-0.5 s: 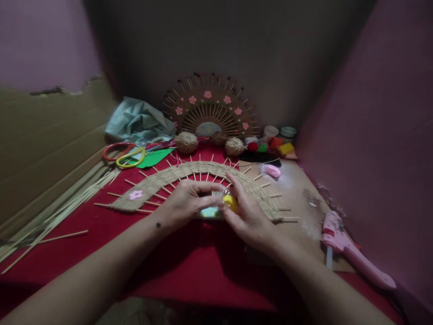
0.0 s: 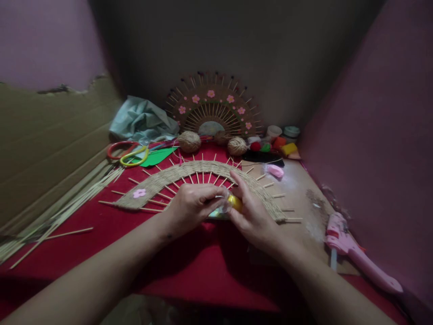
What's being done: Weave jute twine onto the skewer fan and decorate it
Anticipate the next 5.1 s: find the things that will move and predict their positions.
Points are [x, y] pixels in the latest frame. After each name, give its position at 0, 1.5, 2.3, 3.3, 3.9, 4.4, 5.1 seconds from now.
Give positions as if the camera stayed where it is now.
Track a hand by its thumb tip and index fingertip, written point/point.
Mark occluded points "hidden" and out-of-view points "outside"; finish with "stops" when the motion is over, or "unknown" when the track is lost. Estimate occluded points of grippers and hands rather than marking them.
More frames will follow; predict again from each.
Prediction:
plastic bag of yellow clay: [234, 201] [249, 189] hidden hidden hidden hidden hidden
small yellow clay piece: hidden [212, 180] [214, 178] [232, 190] [233, 196] [241, 193] [238, 193]
left hand: [226, 202]/[230, 199] [215, 180]/[219, 173] [217, 179]/[217, 176] [221, 182]/[219, 184] [222, 186]/[220, 190] stops
right hand: [230, 207]/[229, 170] [249, 192]/[244, 186] [236, 195]/[228, 182] [229, 193]/[228, 189] [231, 197]/[231, 189] [241, 187]/[236, 198] [236, 191]/[235, 199]

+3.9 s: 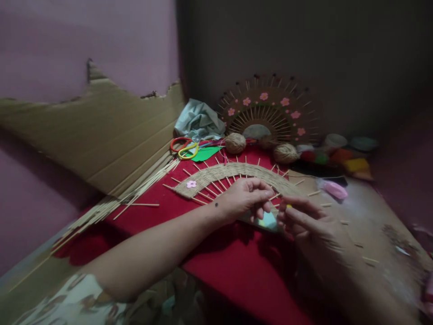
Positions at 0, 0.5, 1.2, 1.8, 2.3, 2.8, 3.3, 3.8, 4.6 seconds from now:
small yellow clay piece: [289, 208] [297, 205] [295, 205] [292, 204] [285, 207] [258, 186] hidden hidden [192, 183]
left hand: [277, 194]/[273, 197] [275, 193]/[272, 197] [274, 193]/[271, 195] [275, 190]/[270, 193] [283, 211]/[287, 208] [258, 191]/[258, 188] [190, 180]/[191, 182] [190, 183]/[194, 185] [180, 186]/[191, 183]
right hand: [288, 208]/[285, 199] [300, 199]/[290, 209] [293, 203]/[289, 211] [291, 200]/[288, 200] [287, 201]/[282, 192] [284, 204]/[274, 199] [261, 230]/[255, 215] [260, 231]/[251, 225] [260, 231]/[251, 227]

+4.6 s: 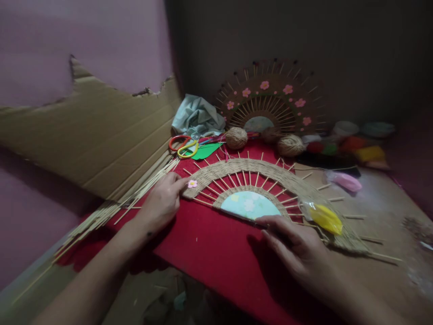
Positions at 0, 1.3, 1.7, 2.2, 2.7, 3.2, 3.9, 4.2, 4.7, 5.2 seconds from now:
plastic bag of yellow clay: [325, 218] [312, 208] [293, 235] [299, 296] [286, 306] [342, 310] [393, 164] [383, 161] [378, 161] [378, 161]
plastic bag of pink clay: [346, 181] [346, 181] [346, 181] [346, 181] [346, 181] [346, 181] [346, 181] [346, 181] [356, 174] [327, 217]
left hand: [180, 187]/[192, 182] [210, 219]/[216, 210] [266, 248]/[263, 235] [272, 259]/[260, 279] [273, 266]/[264, 283] [300, 250]/[284, 264] [343, 309]/[320, 304] unknown
right hand: [267, 231]/[257, 228] [324, 213]/[309, 196] [279, 236]/[286, 229] [289, 245]/[282, 260] [280, 263]/[275, 270] [326, 255]/[317, 266] [396, 145]/[403, 143] [363, 148]/[374, 146] [357, 174]/[343, 173] [341, 214]/[328, 201]

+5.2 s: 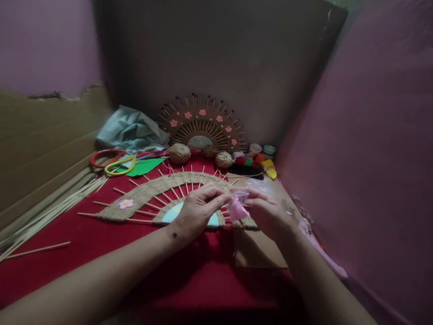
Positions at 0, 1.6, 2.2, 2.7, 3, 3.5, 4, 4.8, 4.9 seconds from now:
plastic bag of pink clay: [237, 208] [257, 196] [265, 188] stops
red yarn ball: [240, 161] [240, 161] [240, 161] [240, 161] [240, 161] [238, 159] [247, 149] [228, 185] [228, 189]
left hand: [231, 196]/[231, 202] [223, 198]/[221, 204] [242, 257]/[229, 259] [243, 262]/[229, 262] [241, 262]/[228, 262] [239, 248]/[236, 256] unknown
right hand: [243, 204]/[237, 197] [256, 183]/[258, 187] [263, 181]/[263, 180] [261, 172]/[262, 174] [259, 169]/[258, 168] [235, 158]/[237, 156] [244, 147]/[245, 146] [230, 186]/[232, 176] [223, 192]/[227, 178]

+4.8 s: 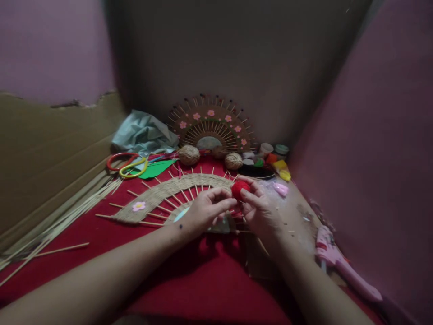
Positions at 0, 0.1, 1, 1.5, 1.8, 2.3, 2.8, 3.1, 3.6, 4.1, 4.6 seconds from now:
red yarn ball: [241, 190] [240, 194] [241, 197] [244, 202] [246, 203] [246, 202] [245, 200] [243, 200] [244, 205] [251, 207] [253, 209]
left hand: [238, 200]/[234, 202] [240, 207]/[237, 210] [234, 199]/[230, 205] [239, 206]/[234, 212] [235, 207]/[231, 212] [235, 207]/[230, 211] [235, 202]/[229, 207] [225, 186]/[221, 190] [207, 171]/[208, 171] [203, 169]/[202, 170] [214, 184]/[218, 187]
right hand: [242, 191]/[244, 180] [236, 197]/[239, 182] [243, 193]/[239, 184] [245, 192]/[239, 187] [247, 191]/[242, 187] [247, 193]/[243, 187] [247, 191]/[242, 187] [245, 192]/[238, 189] [243, 194]/[236, 192] [245, 194]/[242, 188] [243, 195]/[243, 189]

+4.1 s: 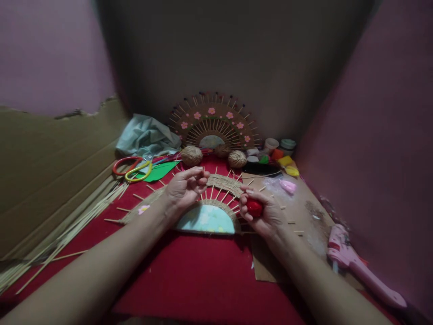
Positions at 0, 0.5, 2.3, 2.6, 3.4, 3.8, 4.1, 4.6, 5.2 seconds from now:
red yarn ball: [254, 208] [256, 210] [246, 233] [246, 231] [250, 224] [245, 218] [241, 204] [272, 174] [259, 169]
left hand: [203, 171]/[202, 171] [215, 186]/[220, 188] unknown
right hand: [247, 194]/[245, 188] [245, 196]/[245, 189] [225, 217]/[228, 218] [227, 215]/[229, 216] [239, 209]/[228, 208] [239, 202]/[229, 203] [245, 197]/[236, 195] [275, 165]/[276, 165] [234, 171]/[230, 154]

